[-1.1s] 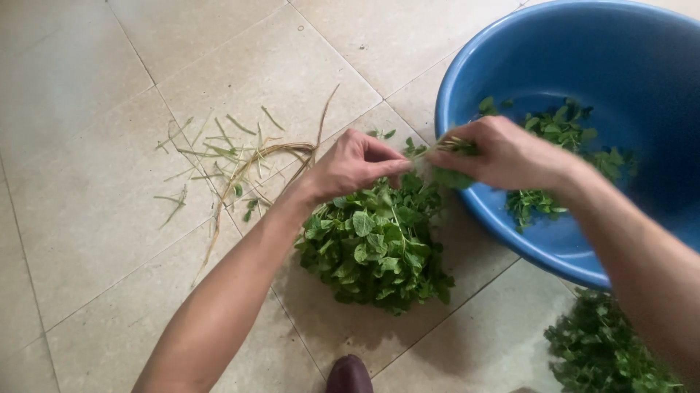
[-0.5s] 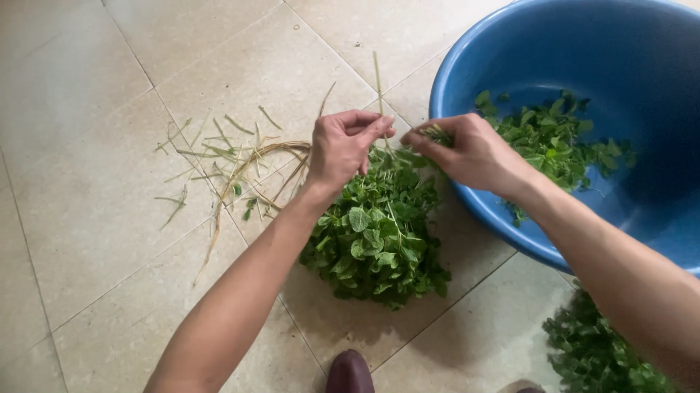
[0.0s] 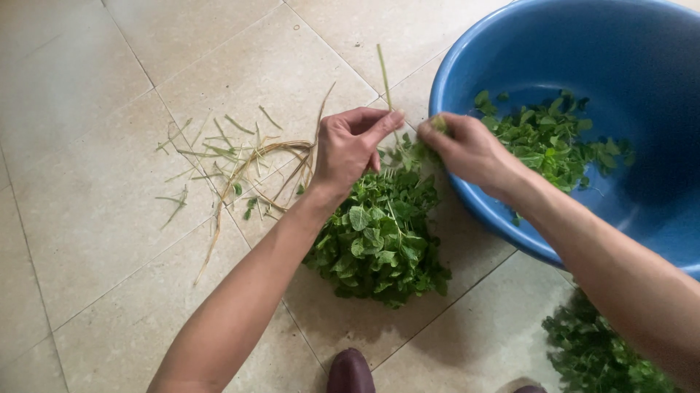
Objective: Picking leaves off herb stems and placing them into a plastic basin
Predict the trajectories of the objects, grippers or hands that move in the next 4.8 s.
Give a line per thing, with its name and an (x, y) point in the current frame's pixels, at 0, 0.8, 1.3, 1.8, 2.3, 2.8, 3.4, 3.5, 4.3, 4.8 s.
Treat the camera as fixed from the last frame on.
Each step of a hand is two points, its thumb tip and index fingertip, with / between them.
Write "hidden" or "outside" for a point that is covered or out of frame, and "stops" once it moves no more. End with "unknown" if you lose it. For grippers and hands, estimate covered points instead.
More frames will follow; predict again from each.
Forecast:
handful of picked herb leaves: (435, 136) (424, 137) (490, 136) (496, 139) (426, 141) (434, 152) (443, 138) (433, 150) (447, 129) (456, 150)
long thin herb stem: (387, 93) (394, 144) hidden hidden hidden hidden hidden hidden hidden hidden
herb sprig with broad leaves: (407, 142) (407, 142) (407, 142) (405, 122) (378, 115) (391, 100) (397, 97) (402, 98) (411, 128) (376, 148)
left hand: (403, 115)/(397, 117) (405, 127)/(400, 127) (338, 142)/(343, 135) (394, 130)/(391, 137) (380, 127)/(380, 137) (393, 110)/(389, 110) (403, 113)/(397, 112) (414, 111)/(408, 108) (411, 139)/(410, 126) (371, 150)/(378, 145)
right hand: (411, 136)/(413, 149) (404, 144)/(408, 155) (483, 109)/(472, 117) (479, 112)/(480, 130) (416, 144)/(427, 147) (410, 151)/(421, 158) (416, 118)/(410, 135) (397, 131)/(397, 149) (411, 118)/(411, 131) (425, 151)/(432, 155)

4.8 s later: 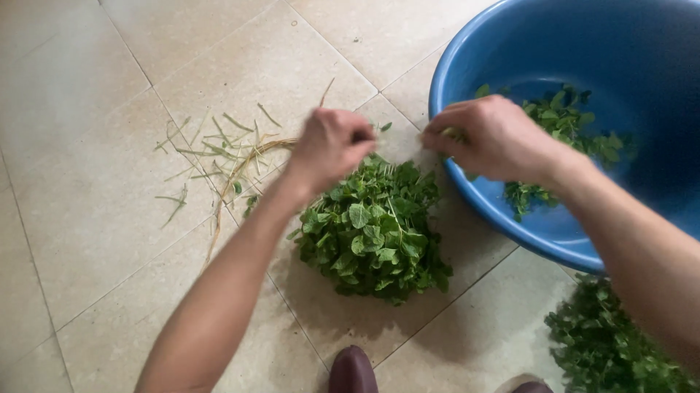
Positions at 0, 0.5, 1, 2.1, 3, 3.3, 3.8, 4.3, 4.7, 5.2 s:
handful of picked herb leaves: (457, 144) (496, 133) (493, 140) (448, 132) (495, 132) (499, 141) (483, 142) (486, 151) (473, 133) (480, 148)
small herb sprig: (383, 130) (383, 130) (383, 130) (383, 130) (383, 130) (383, 130) (386, 130) (389, 113) (425, 104) (435, 126)
left hand: (370, 145)/(378, 140) (361, 149)/(364, 156) (387, 140)/(386, 141) (391, 104)/(384, 105) (336, 145)/(336, 147) (380, 140)/(375, 134) (370, 150)/(372, 148) (382, 141)/(380, 135) (406, 127)/(409, 119) (409, 133)/(420, 127)
right hand: (426, 145)/(433, 149) (479, 108)/(470, 119) (480, 110)/(471, 127) (420, 107)/(417, 120) (481, 102)/(475, 110) (483, 115)/(475, 121) (465, 119)/(455, 125) (461, 123)/(454, 132) (453, 99)/(446, 105) (448, 140)/(448, 152)

